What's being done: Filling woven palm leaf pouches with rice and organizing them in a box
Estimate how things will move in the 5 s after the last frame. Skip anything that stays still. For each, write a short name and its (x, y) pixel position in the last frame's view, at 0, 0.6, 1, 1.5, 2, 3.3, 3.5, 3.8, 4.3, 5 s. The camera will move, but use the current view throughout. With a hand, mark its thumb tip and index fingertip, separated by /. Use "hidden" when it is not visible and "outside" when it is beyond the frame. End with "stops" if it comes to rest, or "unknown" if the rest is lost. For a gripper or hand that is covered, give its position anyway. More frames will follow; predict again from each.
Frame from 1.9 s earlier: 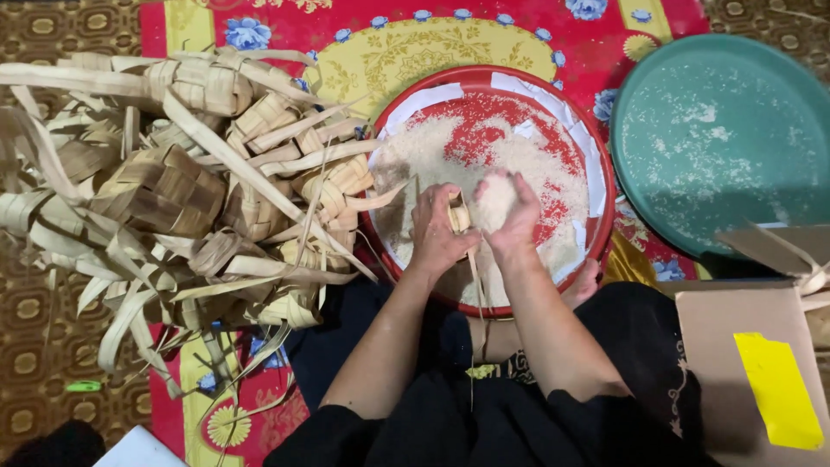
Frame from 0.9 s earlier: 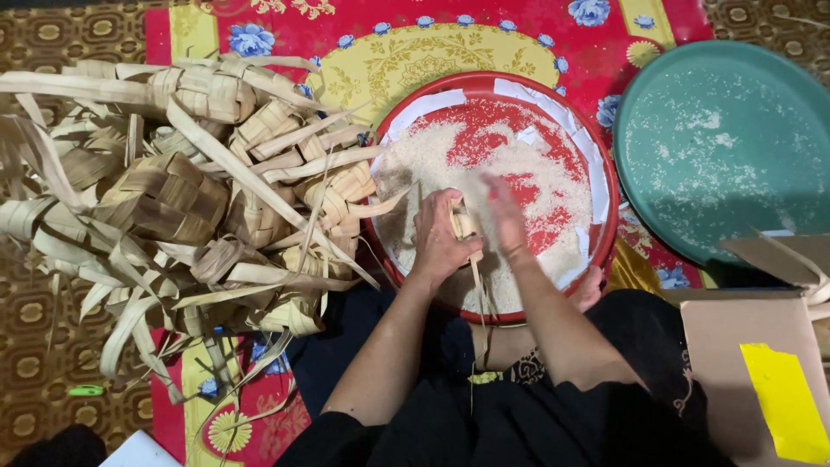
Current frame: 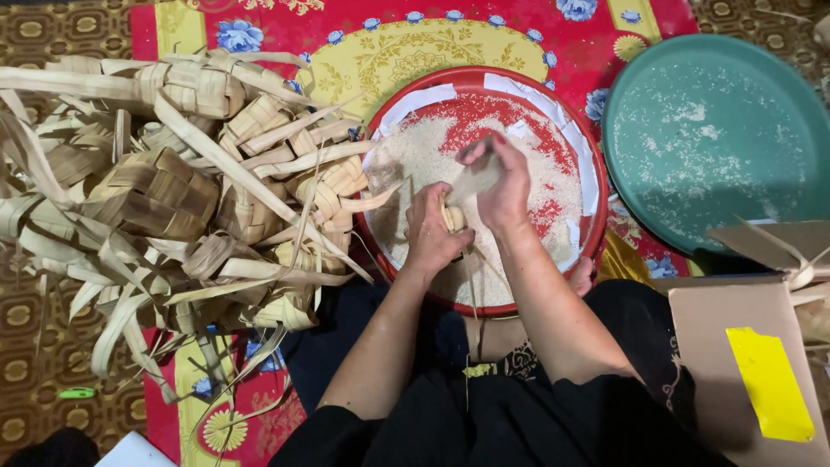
woven palm leaf pouch: (451, 219) (451, 214) (457, 214) (446, 217) (433, 206) (454, 233) stops
left hand: (472, 230)/(450, 185) (471, 217)/(458, 182) (474, 218)/(456, 175) (460, 213)/(436, 177) (443, 196)/(419, 165) (477, 241)/(458, 197) (476, 239)/(455, 195) (475, 232)/(453, 192) (473, 231)/(455, 191) (476, 233)/(448, 192)
right hand: (502, 134)/(479, 151) (467, 192)/(451, 177) (478, 290)/(495, 238) (481, 238)/(492, 207) (435, 268)/(432, 255) (512, 159)/(487, 175) (510, 160)/(479, 175) (552, 191)/(551, 186) (537, 192)/(500, 193) (530, 118)/(493, 126)

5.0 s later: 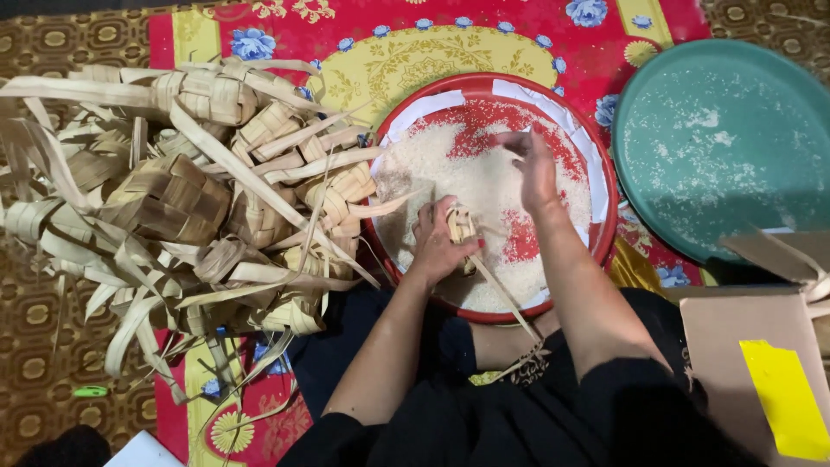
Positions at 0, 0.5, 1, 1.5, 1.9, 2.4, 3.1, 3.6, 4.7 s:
woven palm leaf pouch: (460, 235) (460, 236) (461, 240) (462, 221) (463, 223) (465, 233) (488, 231) (471, 248) (481, 246)
left hand: (481, 239)/(454, 198) (484, 242)/(459, 198) (488, 246)/(451, 195) (478, 254)/(451, 193) (473, 252)/(451, 198) (486, 276)/(463, 201) (475, 224)/(461, 200) (479, 239)/(465, 195) (466, 212)/(420, 172)
right hand: (536, 125)/(499, 133) (499, 185)/(481, 188) (492, 173)/(475, 185) (459, 241)/(468, 214) (467, 237)/(470, 216) (456, 253)/(461, 226) (508, 212)/(500, 201) (491, 232)/(473, 224) (486, 229)/(465, 235)

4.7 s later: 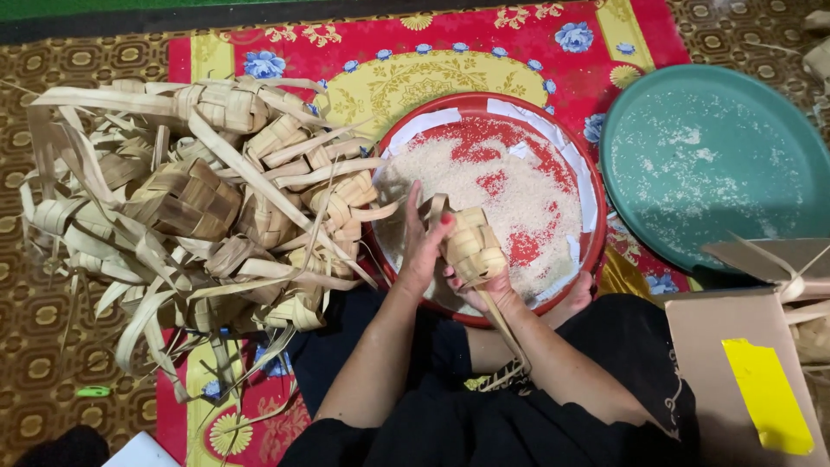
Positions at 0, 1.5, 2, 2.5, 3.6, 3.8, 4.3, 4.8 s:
woven palm leaf pouch: (472, 246) (462, 248) (469, 246) (473, 250) (466, 249) (462, 253) (465, 258) (451, 235)
left hand: (456, 210)/(415, 178) (457, 227)/(445, 202) (476, 240)/(463, 205) (489, 259)/(466, 221) (465, 252)/(453, 247) (456, 234)/(448, 228) (475, 249)/(461, 232) (436, 210)/(439, 207)
right hand: (477, 232)/(458, 238) (482, 244)/(469, 230) (480, 208)/(485, 208) (484, 191)/(489, 198) (472, 260)/(460, 220) (479, 249)/(475, 227) (470, 238)/(467, 235) (515, 208)/(513, 196)

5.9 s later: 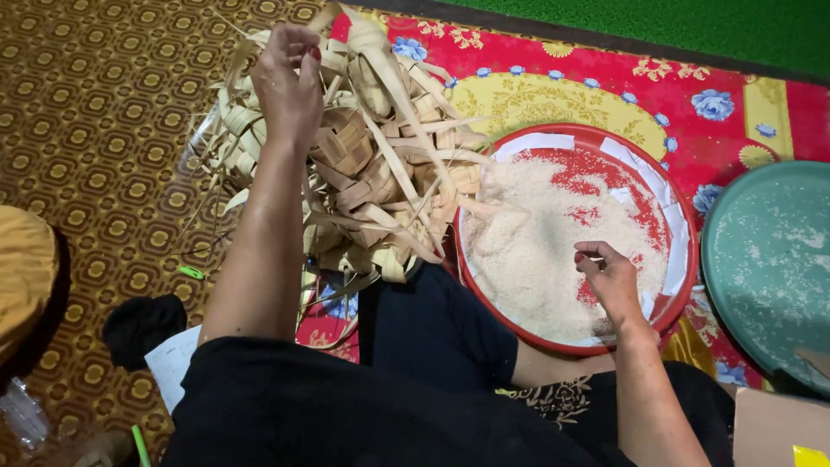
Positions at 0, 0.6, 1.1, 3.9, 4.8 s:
woven palm leaf pouch: (371, 67) (444, 49) stops
left hand: (311, 51)/(311, 39) (515, 195)/(525, 198) (490, 241)/(478, 242) (491, 208)/(497, 192) (533, 234)/(549, 223)
right hand: (581, 265)/(577, 248) (536, 290)/(535, 269) (489, 269)/(487, 249) (558, 208)/(559, 193) outside

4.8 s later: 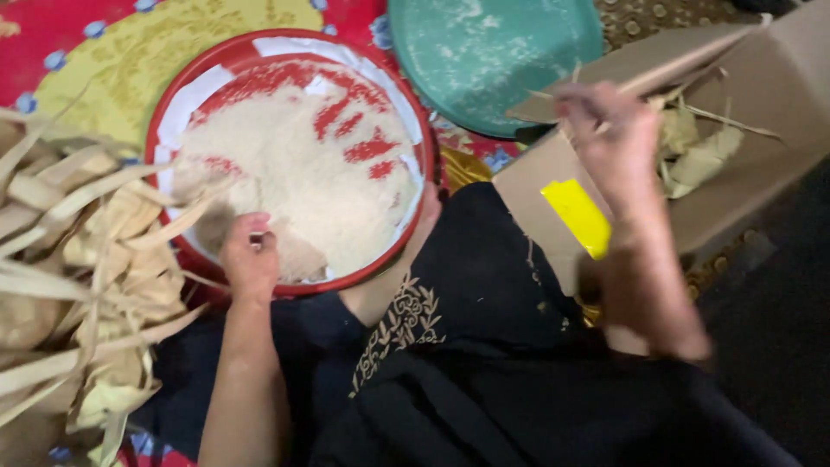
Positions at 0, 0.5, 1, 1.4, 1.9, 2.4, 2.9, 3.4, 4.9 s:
woven palm leaf pouch: hidden hidden (623, 125) (650, 110) (745, 8) (270, 217) (271, 232) (285, 240) (261, 232)
left hand: (266, 240)/(266, 218) (248, 248)/(247, 228) (266, 238)/(268, 224) (277, 230)/(279, 215) (284, 211)/(283, 192) (222, 205)/(246, 185) (275, 231)/(250, 195) (305, 238)/(265, 211) (286, 229)/(247, 190)
right hand: (568, 105)/(557, 91) (598, 97)/(596, 97) (608, 143)/(645, 101) (624, 118)/(693, 88) (700, 32)/outside (284, 276)/(272, 159) (296, 271)/(268, 185) (279, 213)/(266, 204) (277, 127)/(258, 144)

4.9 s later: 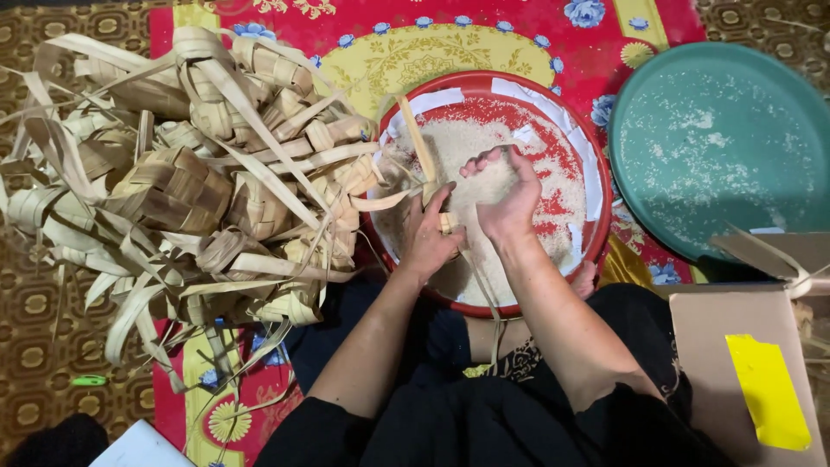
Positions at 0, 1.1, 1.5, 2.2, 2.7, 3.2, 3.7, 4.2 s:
woven palm leaf pouch: (444, 223) (445, 225) (445, 221) (443, 225) (447, 223) (460, 225) (462, 227) (474, 233)
left hand: (465, 231)/(454, 185) (465, 232)/(453, 188) (466, 231)/(454, 187) (465, 233)/(457, 195) (466, 231)/(456, 194) (477, 232)/(473, 192) (478, 226)/(468, 185) (491, 234)/(484, 195)
right hand: (518, 148)/(495, 156) (526, 144)/(500, 151) (525, 135)/(495, 136) (519, 152)/(499, 163) (471, 193)/(456, 192) (508, 226)/(500, 215) (487, 282)/(478, 274) (507, 203)/(527, 178)

